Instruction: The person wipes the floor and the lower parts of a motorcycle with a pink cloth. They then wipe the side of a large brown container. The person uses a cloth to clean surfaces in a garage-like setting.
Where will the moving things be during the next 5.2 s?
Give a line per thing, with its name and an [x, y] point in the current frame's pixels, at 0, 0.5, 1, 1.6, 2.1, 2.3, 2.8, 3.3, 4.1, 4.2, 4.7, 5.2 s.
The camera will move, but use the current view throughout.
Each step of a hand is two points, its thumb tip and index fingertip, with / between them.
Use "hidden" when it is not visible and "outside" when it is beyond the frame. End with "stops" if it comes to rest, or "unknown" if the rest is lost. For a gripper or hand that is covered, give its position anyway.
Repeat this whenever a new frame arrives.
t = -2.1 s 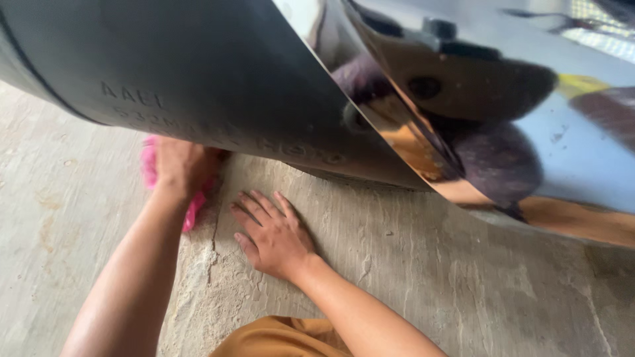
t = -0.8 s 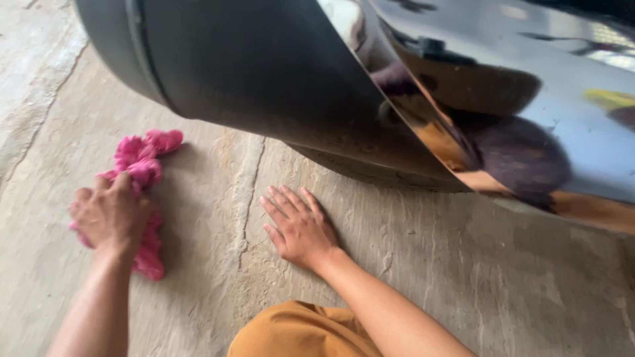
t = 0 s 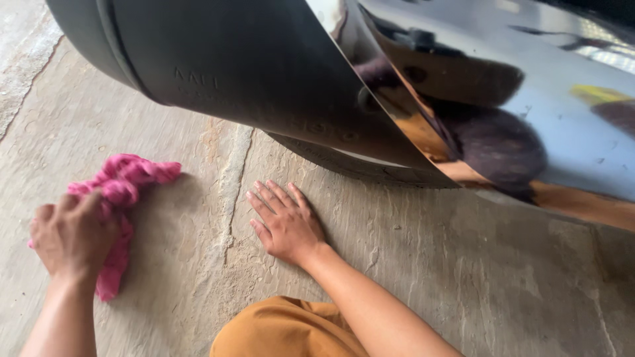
pink cloth: [111, 203] [218, 260] [118, 202] [161, 168] [164, 209] [199, 255] [109, 193] [242, 181] [232, 158] [239, 161] [164, 148] [83, 161]
left hand: [115, 206]/[101, 193] [220, 312]/[226, 280] [119, 209]/[108, 201] [168, 178]/[174, 163] [161, 230]/[146, 208] [200, 287]/[196, 261] [105, 203]/[90, 205] [240, 211]/[247, 180] [240, 154]/[248, 136] [249, 141]/[262, 135] [190, 166]/[190, 141] [103, 180]/[104, 145]
right hand: [252, 220]/[248, 192] [254, 218]/[246, 190] [250, 219]/[247, 191] [251, 219]/[247, 190] [254, 222]/[250, 195] [258, 224]/[254, 196] [254, 217]/[251, 190] [254, 228]/[255, 210] [250, 219]/[249, 190] stops

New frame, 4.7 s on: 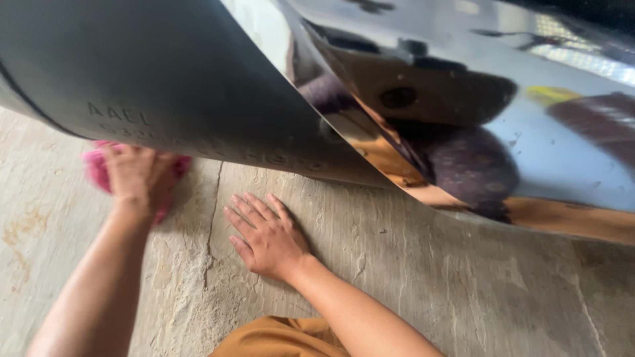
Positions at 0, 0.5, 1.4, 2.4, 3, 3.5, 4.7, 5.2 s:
pink cloth: [134, 174] [45, 196] [66, 215] [69, 199] [120, 254] [76, 202] [298, 192] [397, 197]
left hand: [164, 190]/[162, 163] [70, 214]/[67, 176] [91, 224]/[70, 199] [76, 203]/[72, 189] [110, 290]/[113, 267] [75, 210]/[63, 197] [312, 208]/[307, 207] [299, 226]/[303, 202]
right hand: [234, 240]/[228, 209] [235, 238]/[228, 209] [234, 237]/[227, 208] [237, 241]/[231, 211] [235, 239]/[229, 209] [234, 236]/[230, 206] [313, 231]/[312, 192] [411, 227]/[399, 206]

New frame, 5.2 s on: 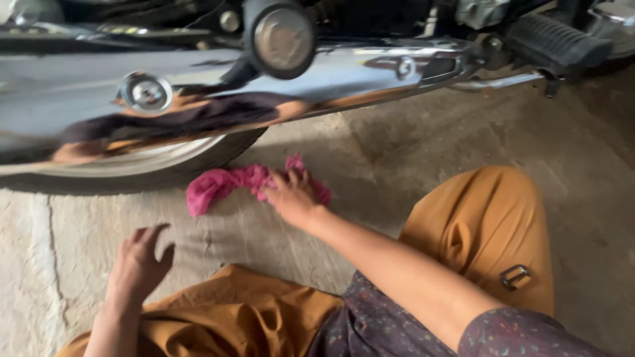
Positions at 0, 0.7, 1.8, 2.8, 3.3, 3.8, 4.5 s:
pink cloth: [256, 183] [284, 177] [229, 208] [231, 209] [239, 219] [249, 206] [247, 203]
left hand: [172, 245]/[167, 221] [227, 229]/[216, 203] [217, 236]/[205, 206] [212, 243]/[214, 206] [214, 242]/[211, 207] [196, 240]/[193, 211] [202, 251]/[195, 217]
right hand: [276, 205]/[261, 191] [283, 208]/[279, 205] [263, 242]/[217, 236] [238, 254]/[216, 204] [256, 266]/[226, 222] [265, 218]/[236, 196] [266, 234]/[230, 204]

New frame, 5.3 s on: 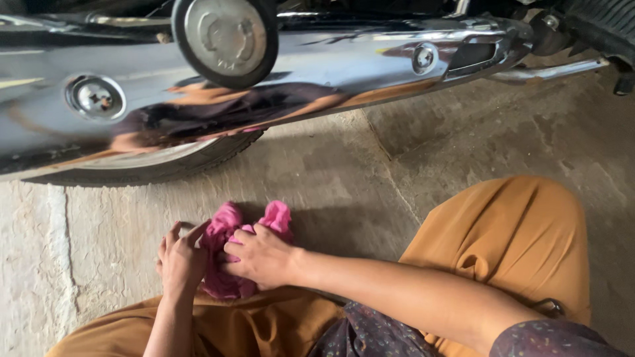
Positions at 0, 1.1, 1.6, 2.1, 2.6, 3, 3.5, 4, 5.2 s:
pink cloth: [236, 248] [221, 205] [250, 179] [227, 210] [297, 168] [289, 165] [318, 163] [323, 139] [325, 154]
left hand: [207, 241]/[207, 222] [182, 246]/[183, 213] [183, 242]/[180, 208] [210, 242]/[218, 218] [208, 235]/[213, 224] [223, 244]/[222, 222] [234, 233]/[217, 209] [234, 234]/[223, 207] [239, 235]/[227, 208]
right hand: [251, 278]/[231, 268] [248, 230]/[223, 229] [263, 204]/[237, 198] [257, 226]/[226, 207] [288, 196]/[278, 160] [297, 196]/[277, 182] [307, 197]/[298, 183] [318, 160]/[316, 154] [310, 181]/[306, 165]

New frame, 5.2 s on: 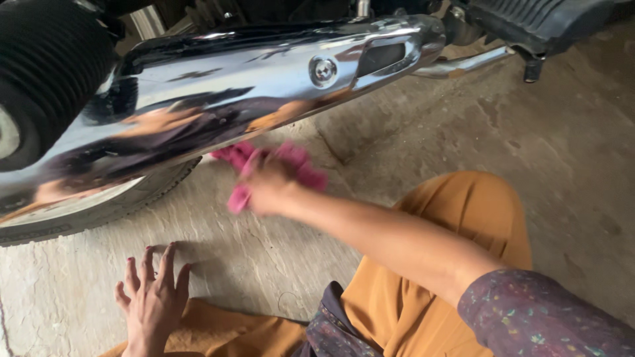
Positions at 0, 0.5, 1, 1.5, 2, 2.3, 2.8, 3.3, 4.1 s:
pink cloth: [268, 171] [276, 177] [241, 191] [281, 143] [206, 200] [235, 171] [202, 198] [228, 175] [185, 192]
left hand: [188, 271]/[169, 244] [184, 271]/[165, 244] [194, 268]/[177, 241] [194, 268]/[177, 242] [191, 276]/[173, 250] [187, 278]/[170, 252] [185, 278]/[164, 249] [184, 277]/[160, 242] [168, 272]/[158, 238]
right hand: [256, 200]/[250, 184] [279, 184]/[274, 167] [247, 224]/[226, 216] [282, 161]/[275, 147] [233, 229]/[197, 223] [244, 179]/[230, 168] [229, 235]/[212, 226] [221, 207]/[206, 211] [196, 183]/[188, 161]

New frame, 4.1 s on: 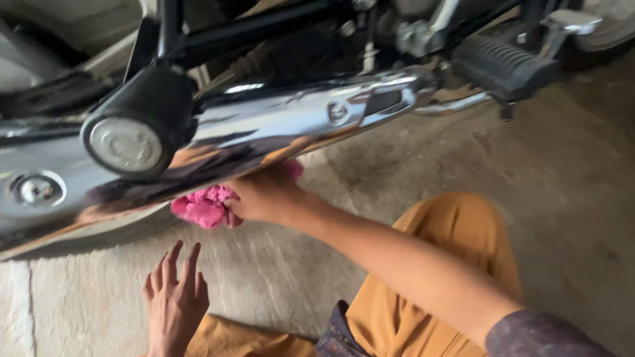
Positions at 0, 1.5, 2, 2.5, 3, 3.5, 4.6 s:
pink cloth: [220, 201] [437, 75] [408, 61] [405, 52] [399, 61] [381, 58] [383, 70]
left hand: [200, 274]/[194, 242] [366, 99]/[350, 86] [298, 86]/[284, 90] [301, 84]/[279, 87] [315, 79]/[294, 90] [295, 100]/[304, 49] [293, 65]/[300, 31]
right hand: [230, 193]/[225, 174] [409, 102]/[437, 60] [372, 64]/[386, 35] [348, 66]/[354, 38] [362, 71]/[372, 42] [337, 82]/[329, 60] [347, 79]/[358, 40]

